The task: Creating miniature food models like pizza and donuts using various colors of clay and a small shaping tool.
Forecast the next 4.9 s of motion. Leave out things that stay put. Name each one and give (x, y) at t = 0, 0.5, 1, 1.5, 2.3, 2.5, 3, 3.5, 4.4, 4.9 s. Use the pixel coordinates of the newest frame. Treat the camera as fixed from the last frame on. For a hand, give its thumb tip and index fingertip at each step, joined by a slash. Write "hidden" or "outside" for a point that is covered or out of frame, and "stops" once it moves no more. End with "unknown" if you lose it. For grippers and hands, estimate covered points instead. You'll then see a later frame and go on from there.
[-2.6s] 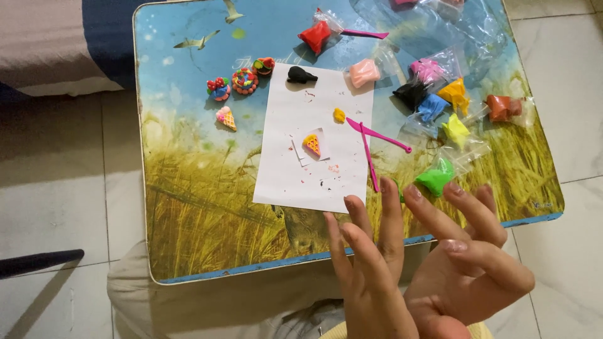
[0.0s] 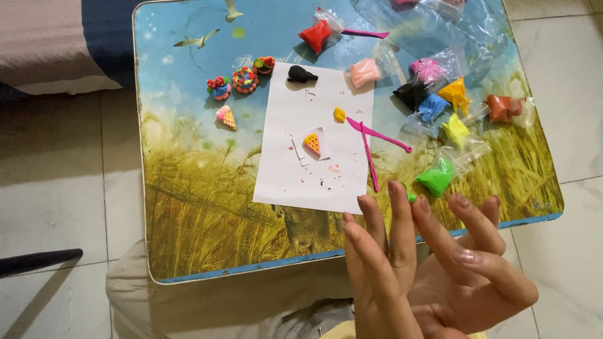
small green clay spiral: (412, 198) (416, 198) (423, 200) (422, 198) (427, 203) (427, 205) (433, 209) (435, 210) (434, 209) (444, 202)
right hand: (410, 289)/(432, 227) (417, 302)/(417, 229) outside/(446, 230) outside/(487, 260) (519, 338)/(494, 257) (520, 337)/(492, 258) (509, 338)/(498, 263) (512, 334)/(499, 260) (449, 237)/(452, 209) (456, 200)/(442, 172)

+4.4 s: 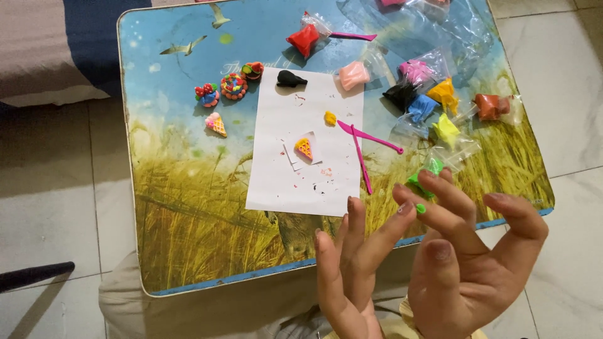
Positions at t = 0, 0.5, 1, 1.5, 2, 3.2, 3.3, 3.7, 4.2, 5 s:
small green clay spiral: (420, 208) (429, 201) (420, 200) (421, 202) (403, 176) (298, 140) stops
left hand: (426, 275)/(335, 234) (280, 259)/(364, 196) (268, 266)/(356, 199) (268, 266)/(355, 200) (280, 287)/(294, 205) (307, 186)/(281, 155) (307, 185)/(281, 155) (308, 186)/(283, 155) stops
right hand: (436, 236)/(439, 207) (443, 198)/(429, 171) (436, 190)/(406, 190) (429, 199)/(411, 197) (415, 175)/(402, 162) (306, 145)/(300, 131) (306, 145)/(301, 132) (305, 146)/(298, 134) (305, 148)/(299, 132) (310, 149)/(304, 139)

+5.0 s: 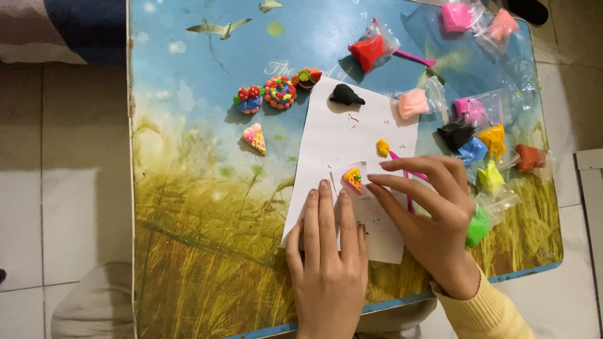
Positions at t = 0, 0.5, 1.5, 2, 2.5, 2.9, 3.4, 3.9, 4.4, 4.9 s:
bag of green clay: (479, 223) (479, 223) (479, 223) (479, 223) (479, 223) (479, 223) (479, 223) (479, 223) (479, 223) (504, 223)
left hand: (358, 231)/(344, 192) (357, 231)/(345, 192) (356, 231)/(342, 195) (356, 230)/(343, 194) (358, 230)/(343, 194) (357, 230)/(344, 196) (359, 232)/(345, 197) (383, 248)/(373, 209) (534, 325)/(530, 299) (555, 252)/(554, 221)
right hand: (371, 189)/(374, 180) (362, 182)/(362, 173) (359, 179)/(358, 175) (361, 178)/(361, 170) (363, 184)/(374, 155) (358, 180)/(368, 150) (360, 179)/(368, 147) (500, 176)/(540, 158) outside (587, 260)/(596, 250)

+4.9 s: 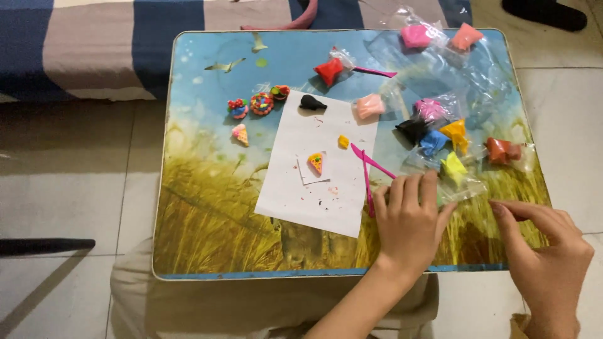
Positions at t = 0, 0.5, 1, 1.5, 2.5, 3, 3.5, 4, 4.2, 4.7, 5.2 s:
bag of green clay: (438, 193) (447, 201) (458, 208) (464, 210) (475, 214) (446, 203) (456, 213) (447, 229) (452, 230) (450, 230) (430, 213)
left hand: (451, 202)/(432, 170) (459, 211)/(448, 173) (468, 223)/(467, 181) (469, 223)/(479, 193) (464, 250)/(453, 198) (450, 235)/(434, 209) (478, 248)/(467, 188) (454, 247)/(475, 189) (447, 248)/(481, 192) (449, 248)/(477, 190) (429, 226)/(441, 168)
right hand: (497, 215)/(503, 205) (478, 215)/(482, 203) (482, 218)/(483, 204) (481, 222)/(482, 215) (485, 242)/(479, 240) (476, 233)/(483, 233) (477, 240)/(479, 225) (478, 247)/(480, 230) (475, 244)/(468, 232) (466, 242)/(469, 226) (483, 222)/(479, 216)

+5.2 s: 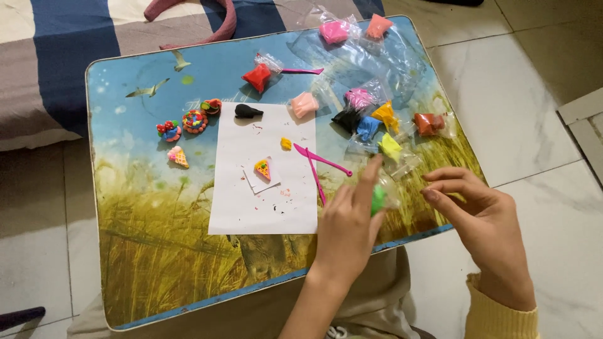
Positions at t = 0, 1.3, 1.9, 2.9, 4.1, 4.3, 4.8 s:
bag of green clay: (380, 199) (358, 194) stops
left hand: (382, 211)/(377, 155) (186, 247)/(224, 170) (168, 254)/(206, 167) (264, 246)/(309, 213) (334, 253)/(334, 234) (333, 252)/(337, 236) (328, 253)/(337, 234)
right hand: (427, 197)/(423, 192) outside/(281, 274) outside/(268, 281) (342, 236)/(354, 239) (380, 315)/(345, 241) (424, 304)/(361, 239) (411, 336)/(401, 248)

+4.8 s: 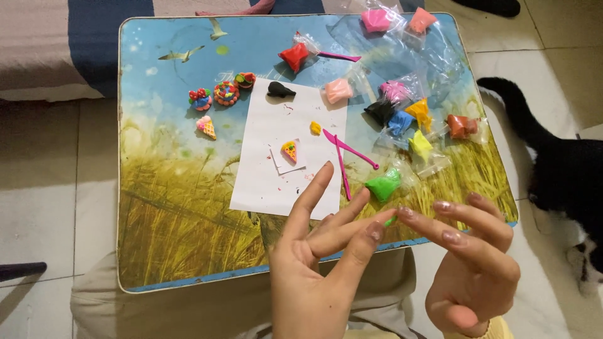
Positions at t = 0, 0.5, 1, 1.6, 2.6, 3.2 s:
left hand: (380, 235)/(387, 217) (349, 224)/(329, 177) (326, 224)/(323, 175) (340, 230)/(324, 175) (368, 250)/(344, 183) (381, 263)/(332, 180)
right hand: (466, 325)/(452, 238) (452, 315)/(442, 238) (513, 282)/(463, 204) (493, 293)/(460, 208) (492, 307)/(466, 222) (502, 326)/(474, 231)

